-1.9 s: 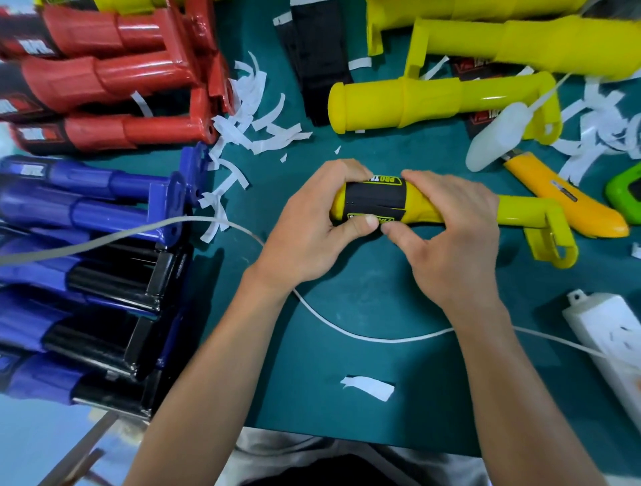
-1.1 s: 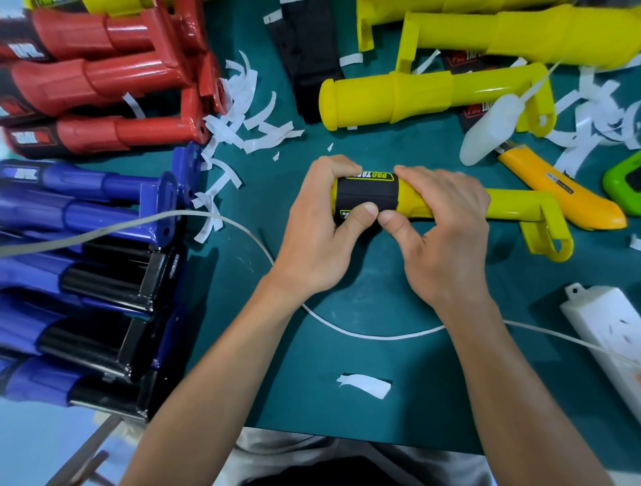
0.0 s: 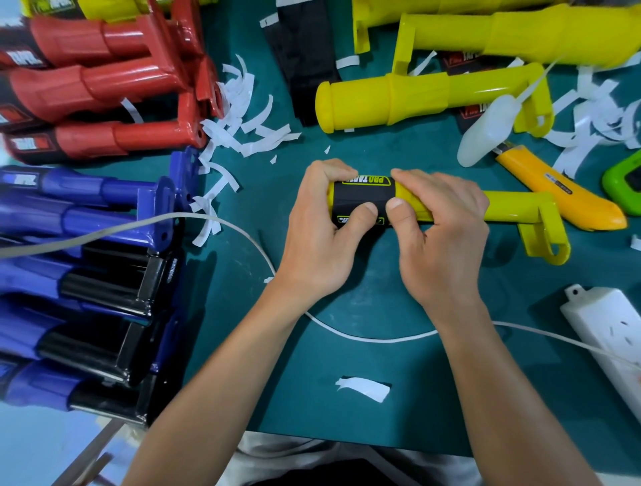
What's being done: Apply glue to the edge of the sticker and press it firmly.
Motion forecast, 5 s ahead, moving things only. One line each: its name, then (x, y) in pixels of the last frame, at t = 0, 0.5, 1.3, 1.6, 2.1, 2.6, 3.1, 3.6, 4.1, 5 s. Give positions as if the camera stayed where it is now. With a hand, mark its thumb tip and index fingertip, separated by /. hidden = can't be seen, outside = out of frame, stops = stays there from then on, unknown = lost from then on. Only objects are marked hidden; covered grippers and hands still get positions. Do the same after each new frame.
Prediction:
left hand: (367, 206)/(352, 178) (366, 205)/(352, 176) (366, 206)/(354, 179) (366, 219)/(353, 180) (351, 215)/(354, 177) (347, 214)/(353, 178) (345, 214)/(351, 185) (334, 212)/(357, 174) (339, 202)/(358, 174) (341, 184)/(347, 160)
right hand: (400, 197)/(401, 175) (405, 195)/(400, 175) (397, 206)/(398, 175) (385, 208)/(397, 177) (388, 206)/(397, 177) (388, 207)/(398, 178) (388, 208)/(398, 179) (387, 206)/(399, 179) (381, 195)/(396, 181) (400, 190)/(397, 178)

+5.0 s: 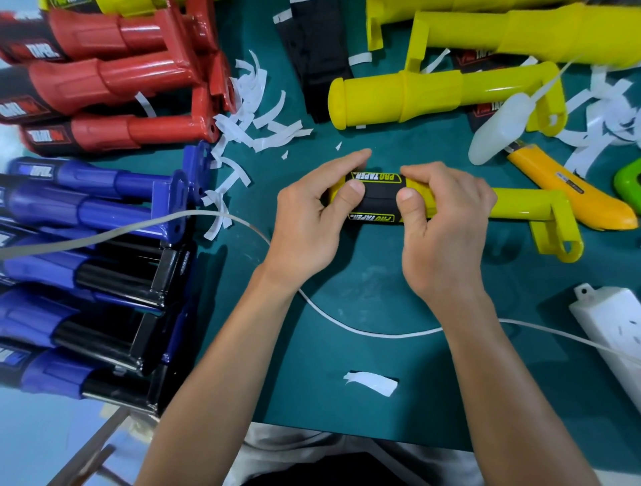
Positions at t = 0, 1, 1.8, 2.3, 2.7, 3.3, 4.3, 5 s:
yellow tool with black label: (431, 199) (431, 199) (434, 200) (436, 201) (436, 198) (414, 215) (406, 219) (364, 201)
left hand: (352, 180)/(359, 156) (343, 217)/(367, 166) (355, 175)/(362, 154) (348, 170)/(340, 133) (350, 168)/(355, 148) (370, 188)/(338, 140) (344, 179)/(327, 132) (266, 166)/(215, 111)
right hand: (412, 187)/(408, 176) (414, 185)/(406, 173) (417, 182)/(410, 174) (415, 181)/(407, 171) (457, 211)/(452, 174) (397, 222)/(416, 198) (379, 227)/(419, 224) (360, 226)/(364, 186)

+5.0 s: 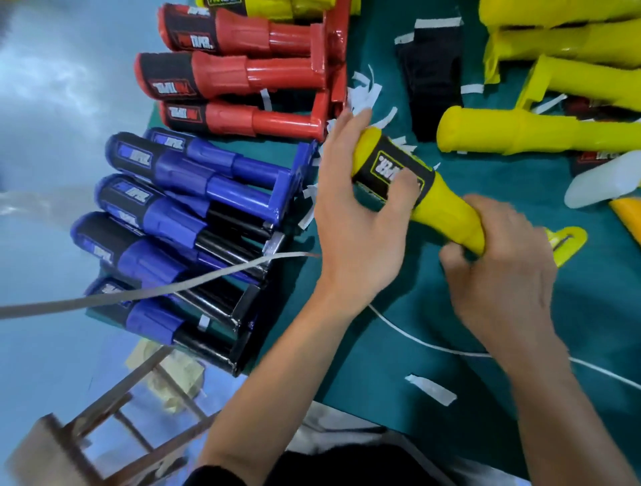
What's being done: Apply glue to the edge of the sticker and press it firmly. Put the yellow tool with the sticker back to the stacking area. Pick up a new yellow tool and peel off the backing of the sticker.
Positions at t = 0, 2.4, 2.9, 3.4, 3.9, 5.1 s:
yellow tool with black label: (459, 221) (210, 132) stops
plain yellow tool: (561, 134) (466, 241) (536, 231) (543, 227) stops
black sticker: (439, 72) (439, 72) (439, 72) (439, 72) (439, 79) (386, 167)
white sticker backing strip: (438, 22) hidden hidden hidden hidden (383, 111)
left hand: (395, 177)/(360, 122) (420, 207)/(409, 179) (444, 194)/(440, 172) (460, 203)/(461, 186) (429, 183)/(428, 162) (382, 164)/(398, 155)
right hand: (456, 244)/(465, 208) (537, 281)/(563, 245) (606, 266)/(619, 229) (511, 178)/(478, 161) (447, 133)/(438, 106) (402, 237)/(400, 222)

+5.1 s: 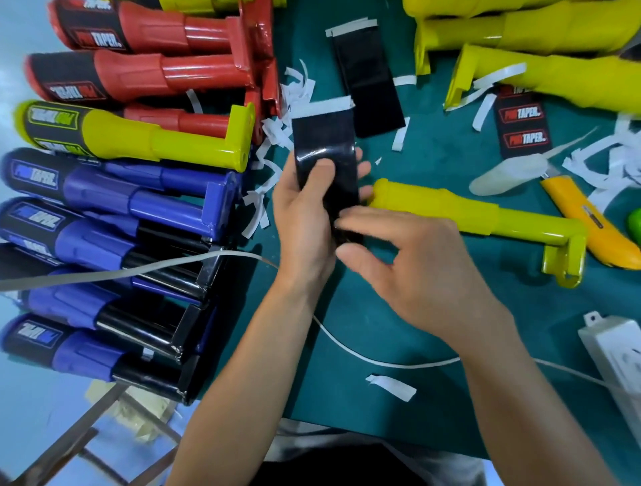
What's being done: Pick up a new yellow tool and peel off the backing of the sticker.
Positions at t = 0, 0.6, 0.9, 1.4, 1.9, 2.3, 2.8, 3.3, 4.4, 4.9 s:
plain yellow tool: (477, 217) (477, 217) (477, 217) (477, 217) (477, 217) (477, 217) (491, 200) (480, 205) stops
black sticker: (329, 165) (293, 170) (294, 171) (354, 182) (426, 272) (420, 275) (414, 253) (419, 265) (416, 275) (415, 283)
small stack of black stickers: (367, 80) (357, 62) (381, 56) (351, 94) stops
white sticker backing strip: (322, 107) (275, 112) (280, 112) (363, 125) (438, 216) (433, 219) (427, 197) (427, 200) (425, 212) (430, 223)
left hand: (321, 164)/(337, 153) (289, 167)/(299, 158) (292, 167)/(303, 160) (351, 176)/(362, 184) (422, 218)/(406, 250) (408, 206)/(410, 231) (411, 212)/(403, 170) (419, 214)/(421, 188) (409, 208)/(412, 208) (416, 227)/(420, 219)
right hand: (345, 239)/(343, 223) (394, 81)/(381, 75) (391, 91)/(388, 66) (380, 189)/(368, 177) (441, 231)/(438, 252) (438, 225)/(457, 256) (442, 209)/(445, 233) (432, 211)/(430, 232) (428, 225)/(429, 247) (437, 229)/(437, 258)

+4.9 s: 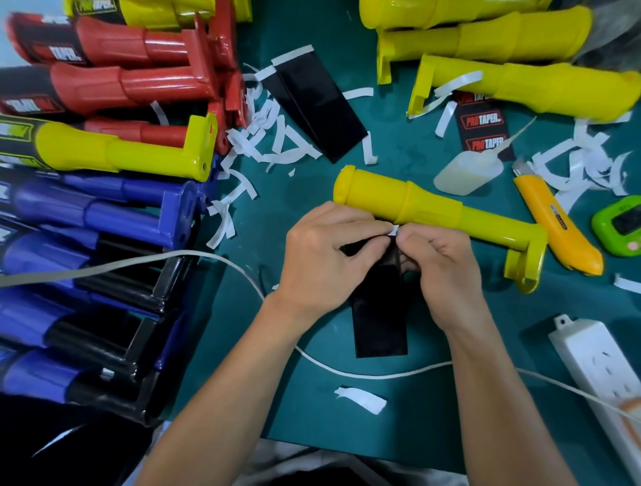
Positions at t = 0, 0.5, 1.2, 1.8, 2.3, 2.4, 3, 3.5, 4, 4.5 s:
black sticker: (381, 292) (374, 291) (371, 297) (368, 303) (367, 307) (365, 308) (363, 317) (363, 314) (376, 308) (371, 314)
white sticker backing strip: (392, 229) (387, 230) (388, 236) (390, 237) (390, 238) (388, 238) (384, 243) (385, 240) (386, 241) (385, 250)
left hand: (379, 233)/(381, 226) (382, 238)/(385, 219) (379, 232)/(375, 230) (378, 242)/(380, 229) (379, 243)/(383, 231) (378, 243)/(383, 231) (377, 249)/(384, 237) (376, 241)/(388, 230) (377, 244)/(381, 235) (384, 248)/(386, 232)
right hand: (398, 235)/(399, 265) (395, 236)/(395, 261) (391, 233)/(383, 243) (394, 232)/(392, 243) (389, 236)/(391, 245) (389, 236)/(390, 245) (385, 239)/(385, 249) (385, 237)/(385, 244) (388, 238)/(389, 246) (384, 246)/(385, 252)

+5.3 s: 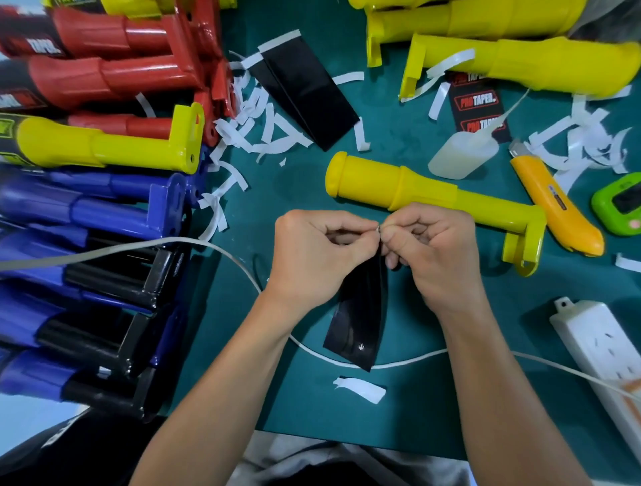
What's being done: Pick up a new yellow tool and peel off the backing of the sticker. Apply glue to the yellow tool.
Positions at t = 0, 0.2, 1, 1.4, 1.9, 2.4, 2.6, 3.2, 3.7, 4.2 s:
plain yellow tool: (437, 196) (437, 196) (437, 196) (437, 196) (437, 196) (437, 196) (437, 196) (435, 199) (429, 185) (429, 186)
black sticker: (362, 299) (359, 300) (357, 302) (357, 302) (368, 285) stops
translucent glue bottle: (464, 153) (464, 153) (464, 153) (464, 153) (464, 153) (464, 153) (464, 153) (468, 143) (462, 177) (475, 175)
white sticker backing strip: (379, 228) (377, 231) (382, 234) (378, 234) (309, 209) (241, 185) (219, 189) stops
left hand: (372, 235)/(378, 223) (373, 238)/(378, 227) (374, 238)/(384, 225) (368, 238)/(378, 230) (364, 222)/(373, 222) (267, 182)/(247, 150) (287, 178)/(285, 159) (344, 189)/(337, 142) (351, 185)/(339, 157) (358, 201)/(349, 162)
right hand: (380, 230)/(379, 234) (376, 232)/(377, 237) (383, 232)/(380, 235) (381, 232)/(378, 237) (382, 228)/(380, 230) (391, 227)/(386, 236) (381, 230)/(390, 243) (471, 148)/(481, 125) (444, 181)/(489, 150) (458, 184)/(465, 163)

